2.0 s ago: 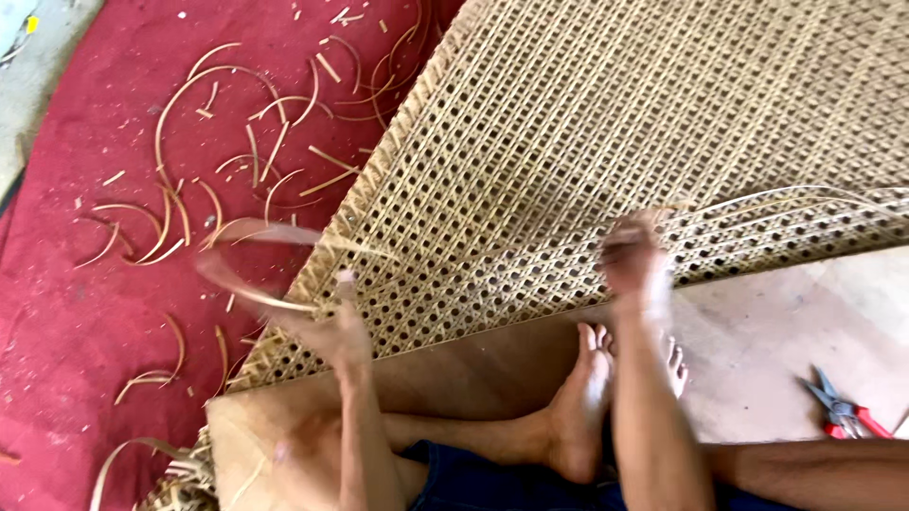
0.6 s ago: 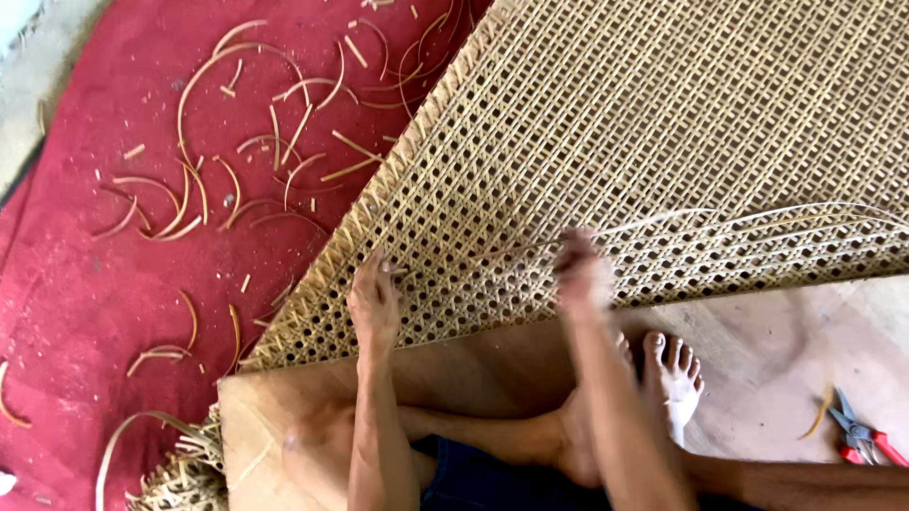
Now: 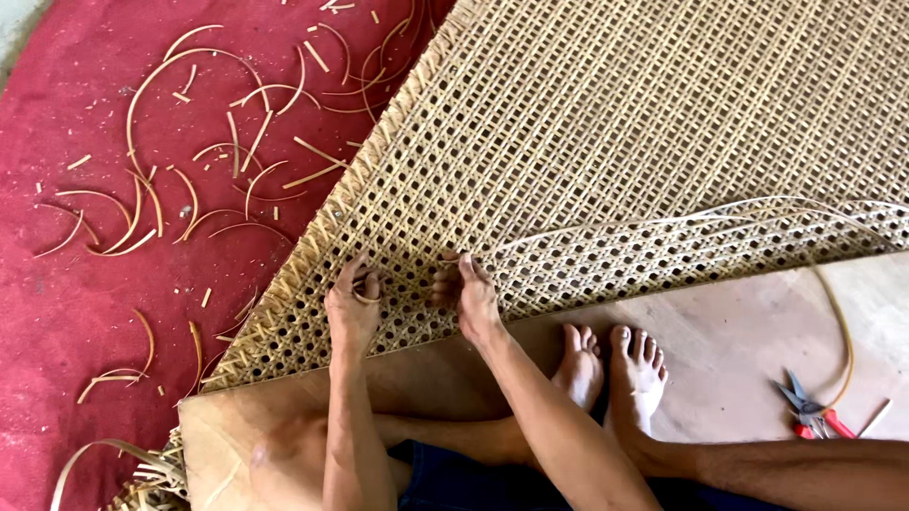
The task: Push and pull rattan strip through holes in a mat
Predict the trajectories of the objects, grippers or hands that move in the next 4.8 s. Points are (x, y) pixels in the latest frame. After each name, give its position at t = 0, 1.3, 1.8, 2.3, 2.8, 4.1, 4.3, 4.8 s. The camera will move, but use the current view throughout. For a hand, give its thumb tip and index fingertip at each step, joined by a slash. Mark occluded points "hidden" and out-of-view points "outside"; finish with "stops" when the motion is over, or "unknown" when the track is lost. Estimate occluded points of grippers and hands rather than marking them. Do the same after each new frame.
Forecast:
long thin rattan strip: (625, 224) (692, 313) (465, 324) (354, 317) (216, 369) (220, 307) (222, 309) (237, 300)
left hand: (371, 279)/(365, 254) (562, 355)/(536, 337) (38, 308)/(27, 273) (533, 345)/(502, 339) (474, 287)/(473, 287) (475, 256)/(473, 253) (469, 268)/(468, 263) (468, 264)/(469, 258)
right hand: (467, 258)/(449, 256) (872, 287)/(836, 271) outside (517, 319)/(503, 319) (484, 263)/(490, 264) (494, 229)/(499, 232) (477, 249)/(482, 246) (479, 242)/(487, 240)

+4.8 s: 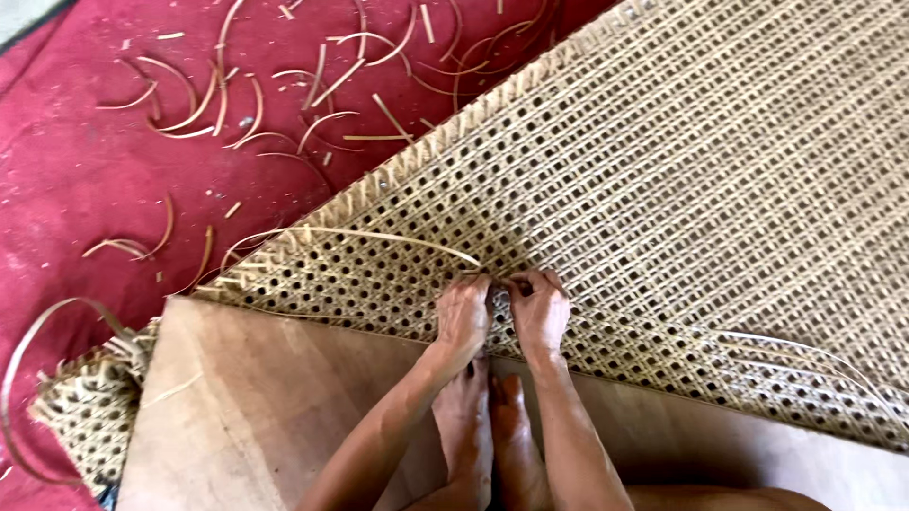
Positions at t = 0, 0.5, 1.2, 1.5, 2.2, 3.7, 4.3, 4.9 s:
long thin rattan strip: (256, 237) (279, 235) (286, 183) (282, 184) (282, 186) (547, 291) (585, 298) (655, 309)
left hand: (486, 293)/(489, 288) (428, 309)/(434, 303) (513, 313)/(516, 304) (497, 314)/(500, 307) (505, 314)/(509, 307) (441, 259)/(374, 212) (442, 261)/(446, 258) (456, 278)/(467, 265)
right hand: (506, 277)/(514, 278) (522, 283)/(525, 281) (548, 284)/(549, 283) (524, 285)/(526, 286) (518, 288)/(528, 287) (811, 348)/(793, 333) (640, 306)/(627, 308) (566, 286)/(544, 281)

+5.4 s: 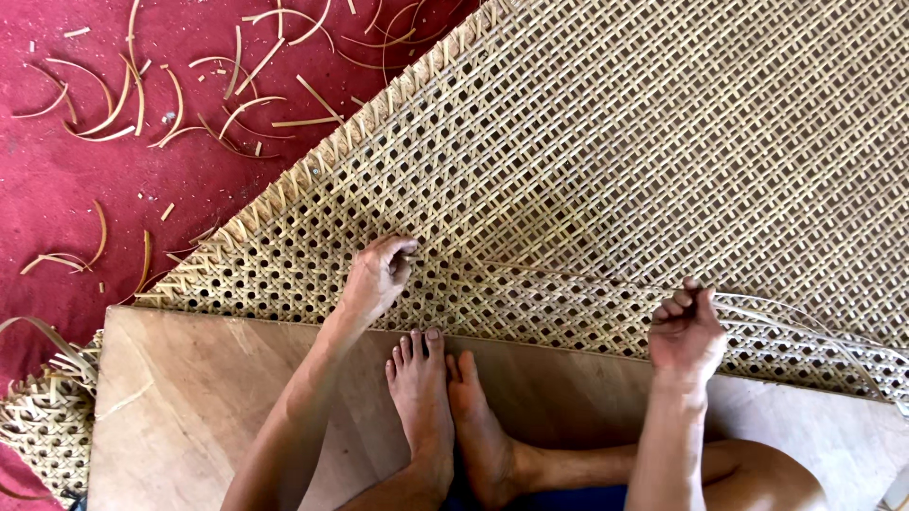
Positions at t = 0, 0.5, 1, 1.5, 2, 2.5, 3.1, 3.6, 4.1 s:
long thin rattan strip: (625, 285) (606, 263) (611, 290) (524, 351) (266, 304) (254, 286) (252, 282) (251, 266) (295, 222)
left hand: (402, 259)/(412, 244) (405, 263)/(413, 237) (533, 305)/(540, 289) (438, 313)/(429, 319) (506, 289)/(510, 286) (487, 289)/(490, 283) (483, 299)/(487, 292) (481, 285)/(489, 276) (539, 285)/(544, 274)
right hand: (703, 286)/(689, 282) (529, 262)/(503, 262) (686, 314)/(685, 308) (592, 338)/(580, 325) (480, 336)/(485, 333) (510, 261)/(516, 259) (501, 266)/(508, 265) (507, 263)/(511, 257) (577, 258)/(581, 258)

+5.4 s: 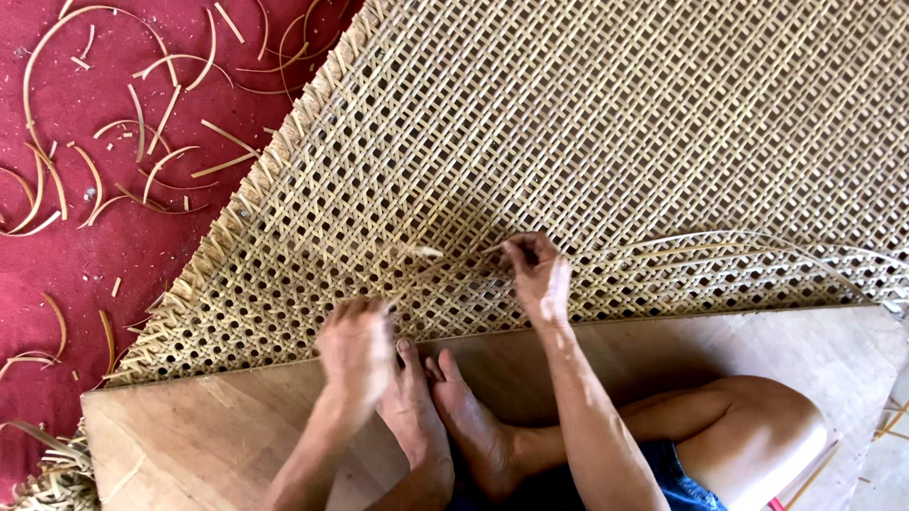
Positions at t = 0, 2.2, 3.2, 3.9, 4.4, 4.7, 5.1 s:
long thin rattan strip: (391, 295) (531, 253) (619, 255) (650, 246) (662, 283) (579, 259) (471, 371)
left hand: (388, 322)/(391, 318) (385, 255)/(356, 231) (398, 256)/(400, 233) (425, 276)/(431, 246) (548, 291)/(556, 277) (362, 305)/(342, 346) (532, 298)/(542, 277)
right hand: (508, 246)/(508, 243) (880, 271)/(857, 249) (744, 250)/(750, 256) (598, 249)/(580, 236) (826, 264)/(788, 250) (850, 181)/(828, 185) (531, 301)/(512, 301)

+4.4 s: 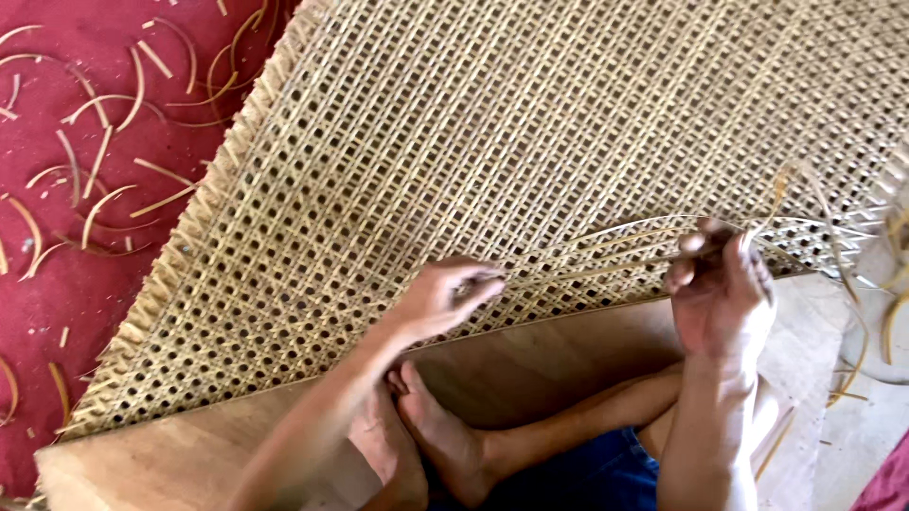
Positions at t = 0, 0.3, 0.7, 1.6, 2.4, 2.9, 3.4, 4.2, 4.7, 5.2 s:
long thin rattan strip: (596, 270) (506, 255) (425, 375) (264, 334) (360, 215) (293, 285) (299, 263) (306, 272) (360, 272) (428, 276)
left hand: (492, 288)/(501, 274) (296, 322)/(283, 364) (477, 297)/(486, 276) (463, 289)/(464, 283) (518, 255)/(518, 235) (497, 287)/(500, 278) (488, 277)/(492, 267) (486, 274)/(492, 265) (439, 309)/(443, 297) (562, 236)/(553, 212)
right hand: (739, 236)/(705, 226) (751, 156)/(732, 161) (482, 300)/(465, 302) (474, 253)/(478, 250) (549, 221)/(552, 217) (500, 247)/(506, 246) (503, 246)/(508, 243) (506, 246)/(511, 241) (524, 229)/(524, 226) (607, 205)/(608, 202)

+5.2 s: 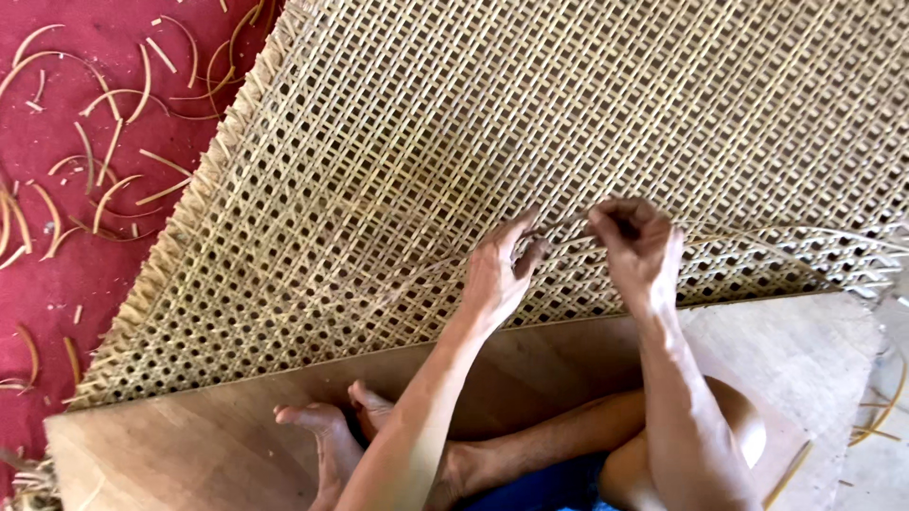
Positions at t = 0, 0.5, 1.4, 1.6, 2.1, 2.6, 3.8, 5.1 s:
long thin rattan strip: (398, 281) (292, 237) (291, 238) (290, 232) (307, 254) (307, 253) (420, 279) (632, 230)
left hand: (541, 244)/(533, 218) (493, 285)/(495, 273) (499, 266)/(503, 253) (496, 262)/(504, 245) (550, 247)/(555, 233) (524, 275)/(525, 265) (380, 293)/(384, 281) (416, 260)/(419, 245)
right hand: (587, 212)/(590, 209) (504, 249)/(519, 249) (517, 251)/(526, 233) (519, 240)/(528, 233) (587, 223)/(593, 217) (537, 245)/(543, 235) (582, 221)/(559, 229) (764, 197)/(743, 195)

